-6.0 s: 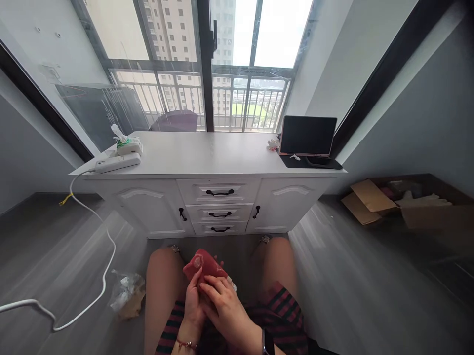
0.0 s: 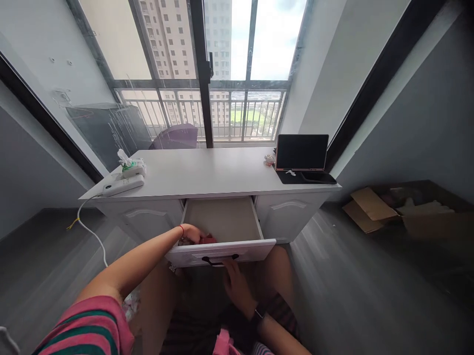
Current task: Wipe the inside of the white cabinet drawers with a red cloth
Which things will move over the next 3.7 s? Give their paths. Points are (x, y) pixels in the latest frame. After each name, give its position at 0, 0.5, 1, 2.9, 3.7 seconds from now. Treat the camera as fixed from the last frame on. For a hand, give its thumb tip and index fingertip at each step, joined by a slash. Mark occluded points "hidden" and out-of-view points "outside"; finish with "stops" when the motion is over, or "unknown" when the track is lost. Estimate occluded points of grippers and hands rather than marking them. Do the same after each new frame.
red cloth: (207, 240) (150, 246) (172, 260) (183, 256) (230, 255)
left hand: (194, 245)/(203, 248) (149, 259)/(150, 244) (187, 266)/(184, 255) (186, 263)/(185, 258) (222, 259)/(227, 252)
right hand: (229, 277)/(220, 261) (263, 251)/(261, 239) (267, 247)/(262, 237) (272, 242)/(263, 239) (272, 241)/(263, 238)

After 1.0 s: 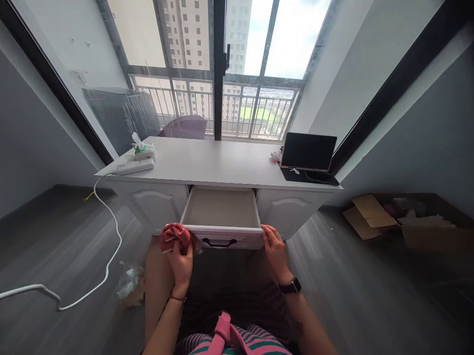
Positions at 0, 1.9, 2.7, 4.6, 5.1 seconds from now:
red cloth: (176, 237) (186, 234) (229, 238) hidden (203, 271)
white drawer with black handle: (220, 237) (218, 233) (216, 232) (220, 197) (222, 198)
left hand: (189, 244)/(187, 235) (188, 241)/(187, 237) (221, 241)/(227, 235) unknown
right hand: (265, 234)/(260, 225) (270, 230)/(261, 227) (270, 229)/(261, 226) (221, 201)/(218, 200) (210, 275)/(211, 259)

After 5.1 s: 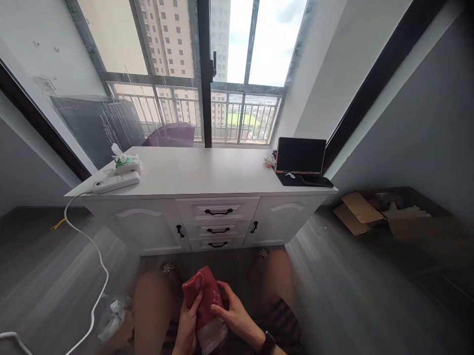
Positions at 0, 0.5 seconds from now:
red cloth: (205, 301) (216, 313)
right hand: (214, 305)/(212, 283) (228, 320)/(223, 303)

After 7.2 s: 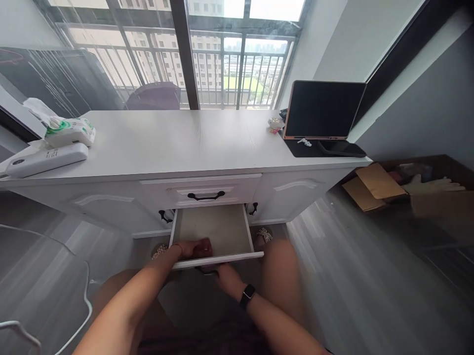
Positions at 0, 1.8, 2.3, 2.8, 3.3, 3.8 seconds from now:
red cloth: (202, 248) hidden hidden (162, 277) (213, 265) (232, 261)

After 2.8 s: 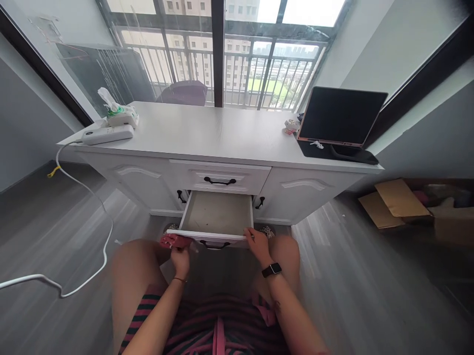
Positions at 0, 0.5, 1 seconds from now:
red cloth: (175, 242) (218, 240) (234, 240)
left hand: (189, 245)/(184, 244) (221, 248)/(223, 242) (242, 248)/(242, 242)

